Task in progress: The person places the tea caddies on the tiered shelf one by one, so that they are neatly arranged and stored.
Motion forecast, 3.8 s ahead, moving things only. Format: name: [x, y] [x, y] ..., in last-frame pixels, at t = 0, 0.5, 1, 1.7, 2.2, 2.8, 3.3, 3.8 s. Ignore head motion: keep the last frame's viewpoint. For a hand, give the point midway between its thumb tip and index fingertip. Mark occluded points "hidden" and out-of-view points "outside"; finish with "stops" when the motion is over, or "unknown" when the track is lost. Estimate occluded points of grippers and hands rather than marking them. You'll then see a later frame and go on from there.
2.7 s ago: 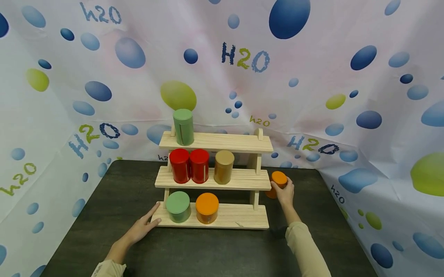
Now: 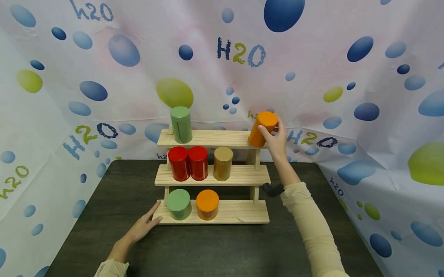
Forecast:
tall orange tea caddy: [262, 129] [239, 126] [225, 120] [205, 125] [202, 126] stops
right hand: [266, 120] [242, 115] [227, 109] [206, 114] [203, 116] [201, 115] [204, 115] [221, 125]

